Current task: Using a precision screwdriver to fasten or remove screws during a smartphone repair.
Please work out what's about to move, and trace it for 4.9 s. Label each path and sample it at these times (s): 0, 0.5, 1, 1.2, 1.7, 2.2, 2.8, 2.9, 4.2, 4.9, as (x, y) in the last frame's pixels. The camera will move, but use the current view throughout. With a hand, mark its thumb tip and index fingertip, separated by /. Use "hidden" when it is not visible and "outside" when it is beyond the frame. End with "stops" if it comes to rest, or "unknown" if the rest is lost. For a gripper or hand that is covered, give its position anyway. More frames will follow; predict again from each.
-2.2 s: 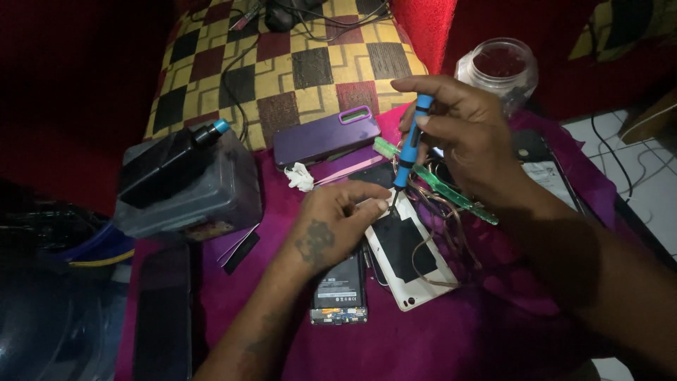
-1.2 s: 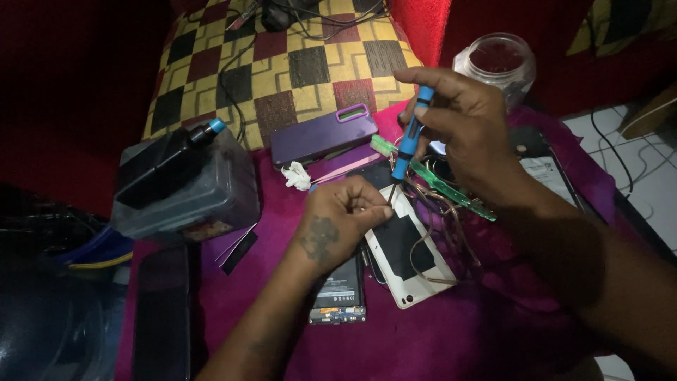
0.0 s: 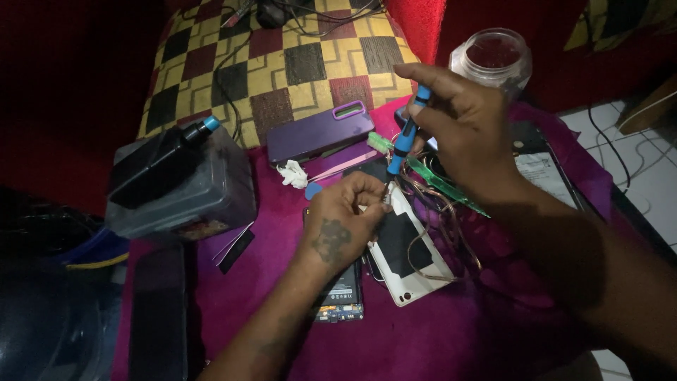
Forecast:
blue precision screwdriver: (403, 142) (409, 139) (406, 142) (404, 147) (405, 145) (413, 133) (421, 122) (422, 122) (423, 131) (421, 131)
left hand: (383, 210)/(383, 201) (379, 217)/(385, 210) (387, 216)/(390, 202) (386, 215)/(388, 193) (388, 220)/(385, 173) (383, 211)/(386, 176) (367, 192)/(367, 187) (366, 192)/(366, 187) (389, 213)/(390, 210) (383, 207)/(384, 208)
right hand: (411, 112)/(398, 70) (420, 108)/(401, 67) (413, 112)/(397, 68) (411, 116)/(394, 72) (411, 116)/(392, 73) (428, 100)/(412, 58) (441, 86)/(431, 41) (441, 85)/(432, 39) (438, 99)/(420, 56) (435, 97)/(421, 54)

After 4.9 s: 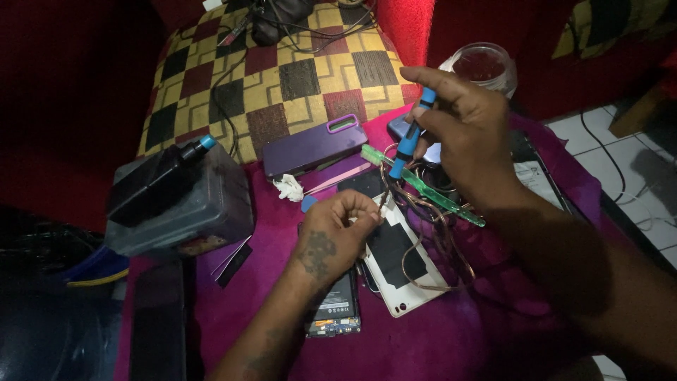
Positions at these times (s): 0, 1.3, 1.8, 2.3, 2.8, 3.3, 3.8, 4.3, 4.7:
opened black smartphone with exposed battery: (337, 301) (337, 301) (337, 301) (337, 301) (337, 301) (337, 301) (337, 301) (327, 282) (321, 263)
left hand: (375, 219)/(375, 220) (370, 216)/(372, 218) (368, 215)/(371, 217) (364, 216)/(369, 215) (361, 213)/(362, 213) (365, 214)/(362, 209) (330, 241)/(321, 200) (321, 255)/(316, 211) (316, 224)/(305, 215)
right hand: (419, 113)/(405, 74) (424, 113)/(414, 68) (425, 114)/(415, 68) (413, 118)/(412, 71) (413, 118)/(415, 76) (420, 116)/(423, 65) (421, 110)/(421, 63) (414, 115)/(412, 71) (420, 113)/(421, 64)

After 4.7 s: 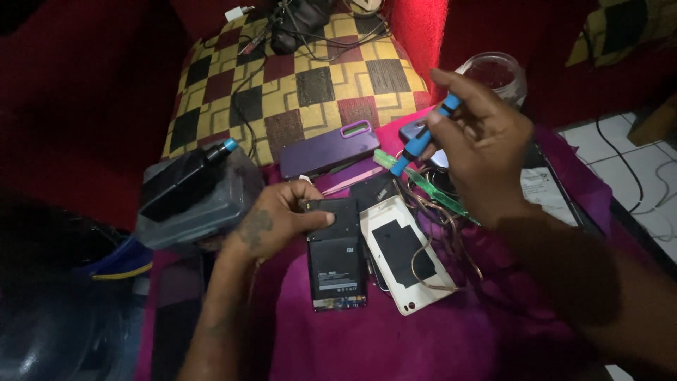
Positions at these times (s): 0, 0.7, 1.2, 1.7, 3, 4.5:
blue precision screwdriver: (417, 146) (407, 171) (407, 173) (397, 186) (402, 177) (386, 193)
left hand: (329, 222)/(319, 214) (329, 212)/(330, 205) (331, 210)/(331, 201) (331, 221)/(329, 198) (337, 216)/(339, 198) (343, 218)/(345, 203)
right hand: (431, 118)/(433, 72) (430, 153)/(438, 112) (427, 157)/(434, 124) (417, 175)/(422, 140) (422, 170)/(427, 143) (400, 190)/(404, 173)

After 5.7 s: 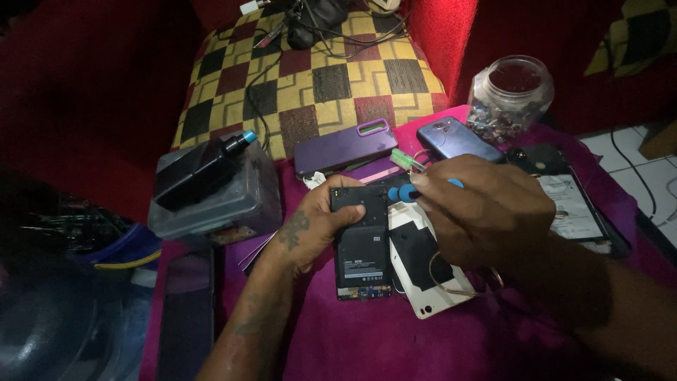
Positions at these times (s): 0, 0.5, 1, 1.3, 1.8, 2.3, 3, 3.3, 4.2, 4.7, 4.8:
blue precision screwdriver: (410, 193) (417, 189) (416, 193) (415, 193) (416, 193) (414, 192) (411, 192) (411, 192) (422, 181) (423, 176) (423, 174)
left hand: (362, 214)/(365, 196) (362, 218)/(359, 181) (365, 208)/(359, 187) (365, 208)/(359, 188) (363, 205)/(361, 187) (357, 203)/(359, 186) (359, 203)/(361, 188) (360, 203)/(362, 188) (360, 208)/(365, 195) (372, 217)/(374, 195) (374, 218)/(375, 199)
right hand: (424, 190)/(421, 180) (434, 179)/(447, 165) (438, 183)/(451, 168) (437, 187)/(449, 168) (439, 185)/(450, 168) (428, 185)/(442, 172) (427, 186)/(429, 175) (426, 187)/(424, 177) (448, 170)/(454, 143) (448, 162)/(455, 130) (451, 160)/(458, 126)

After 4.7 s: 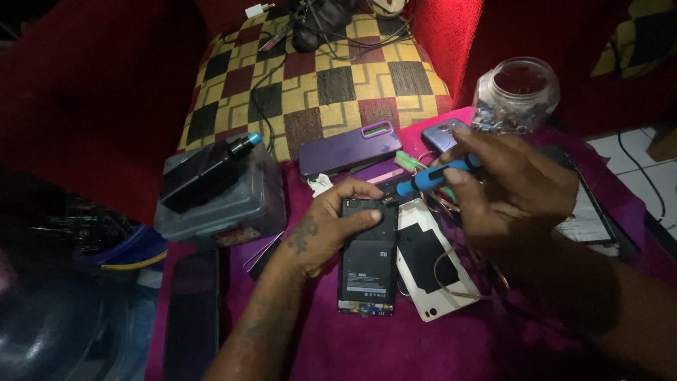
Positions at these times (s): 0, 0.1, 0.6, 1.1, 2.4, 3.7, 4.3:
blue precision screwdriver: (428, 179) (429, 176) (429, 175) (426, 178) (429, 179) (418, 190) (418, 190)
opened black smartphone with exposed battery: (369, 257) (369, 258) (368, 259) (368, 260) (354, 267) stops
left hand: (377, 220)/(378, 197) (379, 220)/(380, 201) (377, 216)/(380, 203) (379, 212)/(378, 206) (381, 220)/(379, 217) stops
right hand: (453, 164)/(461, 133) (457, 162)/(465, 129) (457, 166)/(464, 128) (454, 164)/(460, 131) (453, 161)/(463, 122) (428, 180)/(440, 144) (427, 180)/(443, 138)

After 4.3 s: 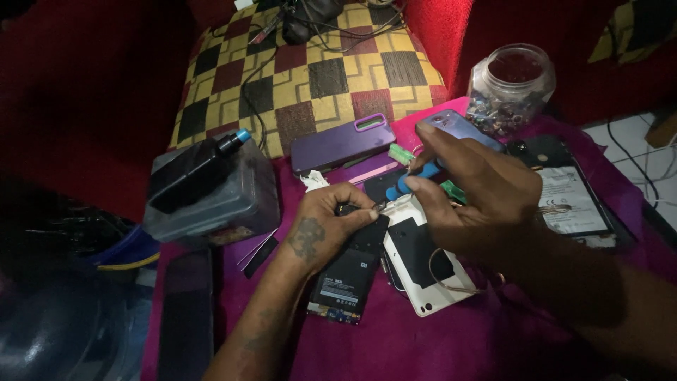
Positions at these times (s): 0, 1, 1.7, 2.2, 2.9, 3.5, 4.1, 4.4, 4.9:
blue precision screwdriver: (407, 184) (408, 191) (400, 205) (399, 207) (396, 206) (394, 207) (391, 210) (391, 208) (421, 163)
left hand: (373, 218)/(371, 214) (357, 215)/(358, 177) (358, 211)/(359, 179) (360, 211)/(360, 182) (360, 212)/(360, 182) (361, 214)/(361, 182) (363, 215)/(361, 181) (361, 214)/(360, 181) (358, 213)/(370, 204)
right hand: (417, 173)/(431, 130) (415, 183)/(417, 152) (410, 210)/(411, 193) (409, 215)/(409, 198) (414, 214)/(402, 198) (408, 212)/(398, 203) (408, 214)/(392, 203) (405, 209)/(395, 206) (438, 149)/(456, 90)

